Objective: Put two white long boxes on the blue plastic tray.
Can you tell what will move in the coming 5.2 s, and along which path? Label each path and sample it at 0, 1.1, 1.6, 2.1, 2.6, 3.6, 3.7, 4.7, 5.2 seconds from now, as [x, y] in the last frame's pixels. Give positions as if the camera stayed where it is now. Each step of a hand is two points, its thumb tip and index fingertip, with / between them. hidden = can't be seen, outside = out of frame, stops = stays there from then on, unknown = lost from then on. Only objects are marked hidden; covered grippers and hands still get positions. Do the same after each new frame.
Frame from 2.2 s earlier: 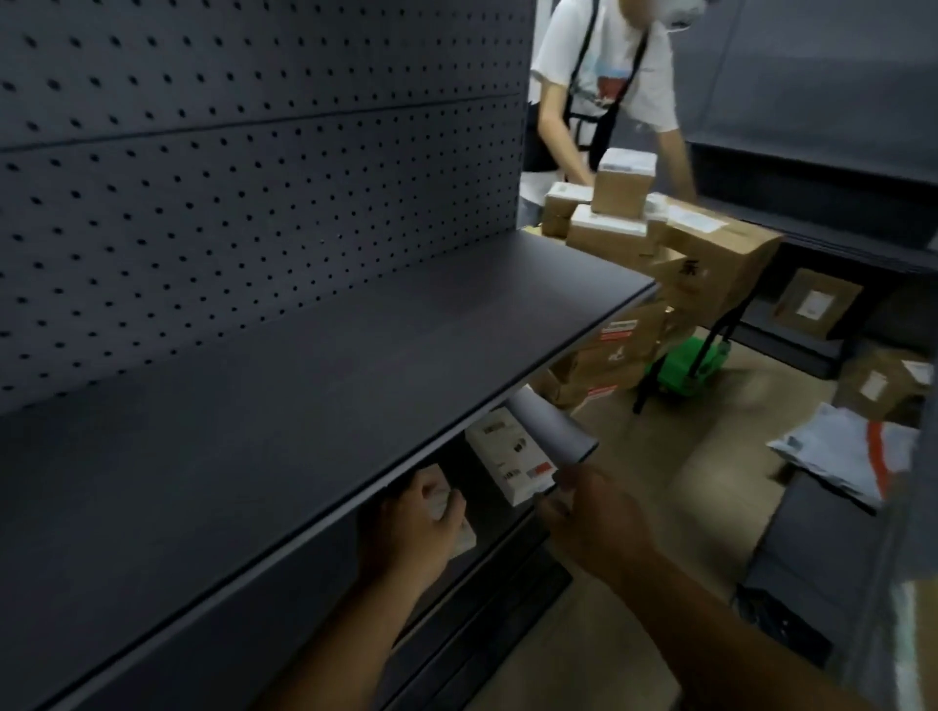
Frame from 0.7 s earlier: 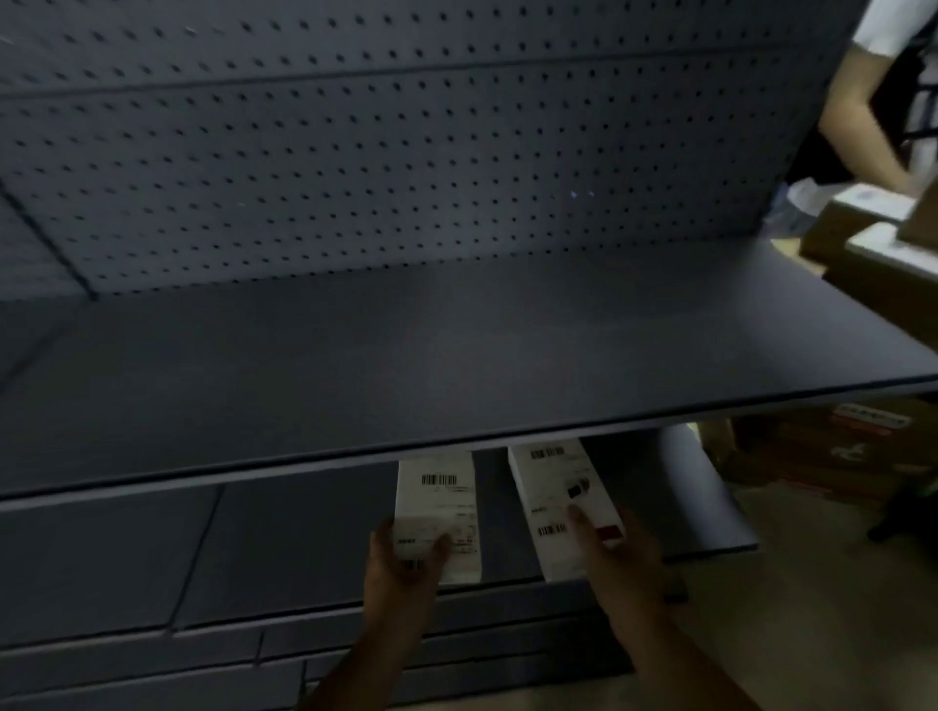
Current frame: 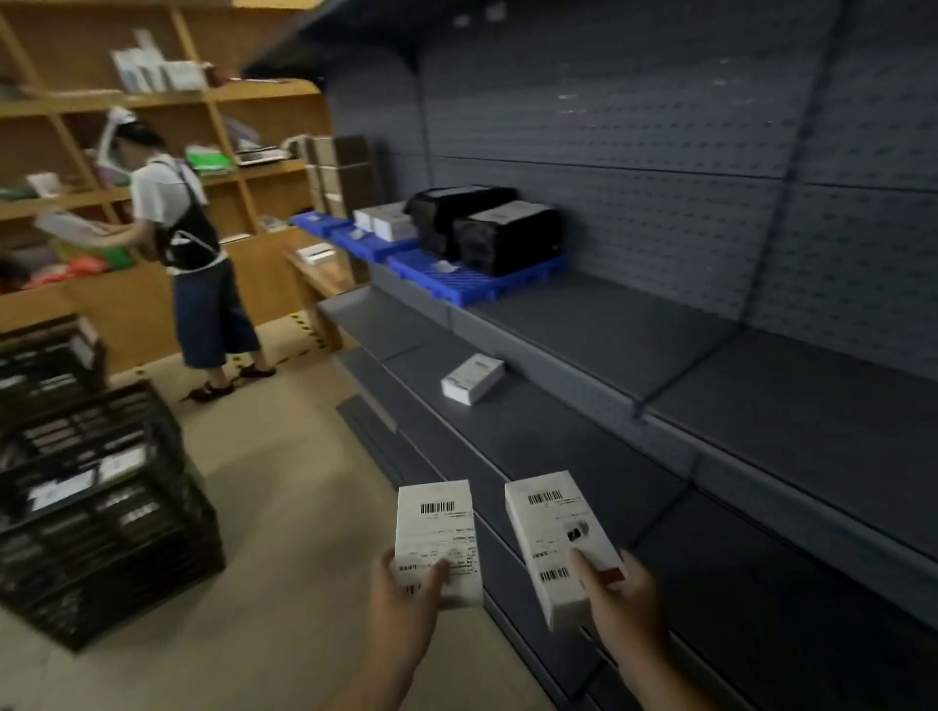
white long box with barcode label: [437, 541] [295, 251] [308, 197] [326, 175] [352, 181] [381, 198] [381, 198] [362, 191] [362, 191]
white long box with red mark and product picture: [561, 544] [381, 254] [391, 211] [387, 202] [383, 192] [406, 202] stops
left hand: [445, 566]/[410, 551] [287, 254]/[285, 254] [310, 203]/[311, 201] [326, 180]/[332, 181] [351, 179]/[358, 184] [372, 193]/[383, 204] [373, 191]/[383, 201] [356, 168]/[370, 176] [377, 159]/[390, 171]
right hand: [570, 558]/[581, 563] [383, 238]/[387, 249] [385, 196]/[390, 208] [384, 190]/[382, 197] [380, 184]/[372, 189] [397, 190]/[405, 207] [395, 190]/[406, 204] [432, 191]/[434, 207] [456, 190]/[446, 209]

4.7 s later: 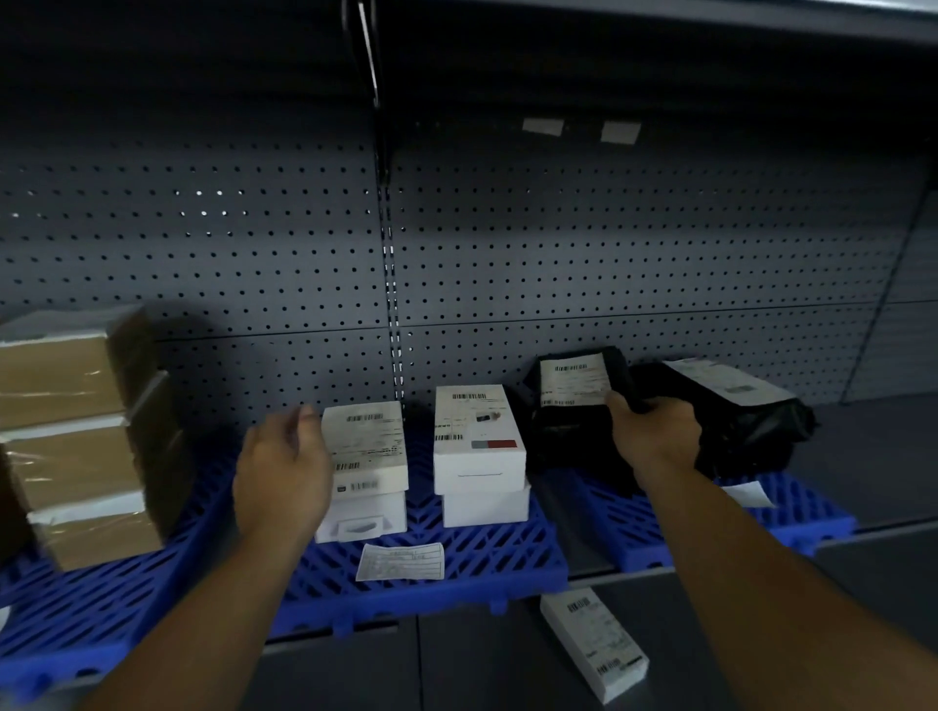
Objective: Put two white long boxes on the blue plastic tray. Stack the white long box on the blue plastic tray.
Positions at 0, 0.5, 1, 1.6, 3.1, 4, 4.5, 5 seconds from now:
black plastic parcel with white label: [577, 399] [604, 397] [605, 400] [615, 400] stops
left hand: [309, 403]/[309, 409] [472, 365]/[467, 381] [460, 382]/[456, 395] [393, 430]/[388, 426] [478, 501]/[461, 475] [589, 706]/[570, 678] [537, 710]/[529, 691] outside
right hand: [615, 391]/[624, 417] [688, 376]/[691, 410] [699, 391]/[694, 419] [472, 470]/[504, 424] [534, 512]/[574, 460] outside/[662, 669] [597, 642]/[635, 618] [585, 656]/[602, 656]

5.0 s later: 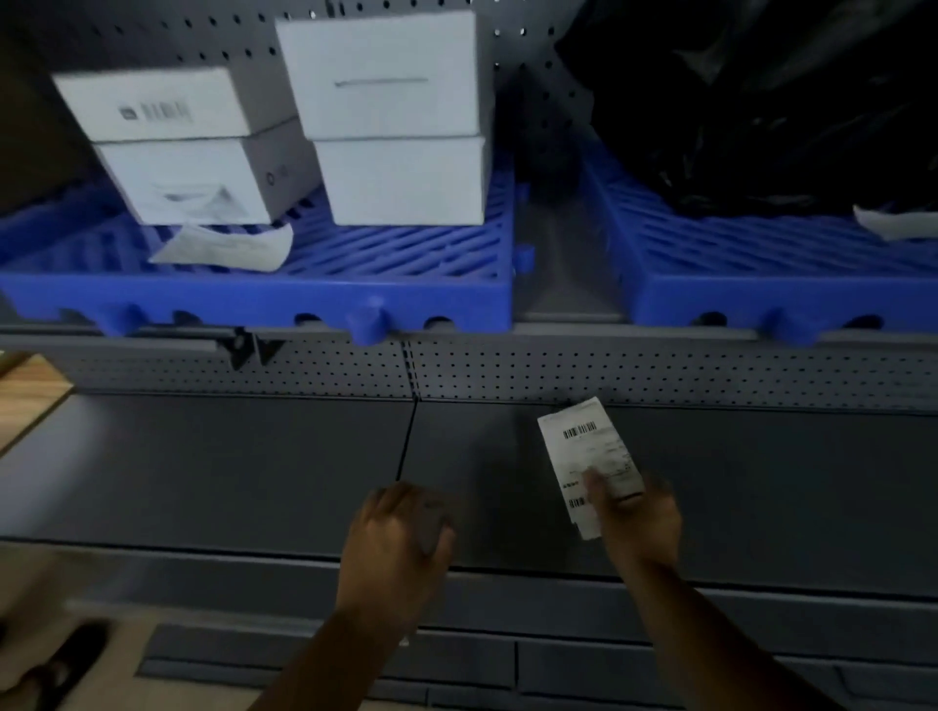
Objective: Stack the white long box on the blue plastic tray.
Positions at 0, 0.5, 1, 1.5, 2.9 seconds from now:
white long box with shipping label: [589, 465] [558, 507] outside outside [170, 20]
left hand: [443, 530]/[444, 517] [424, 544]/[425, 538] outside outside outside
right hand: [589, 474]/[613, 481] [563, 516]/[587, 533] outside/[237, 682] outside outside

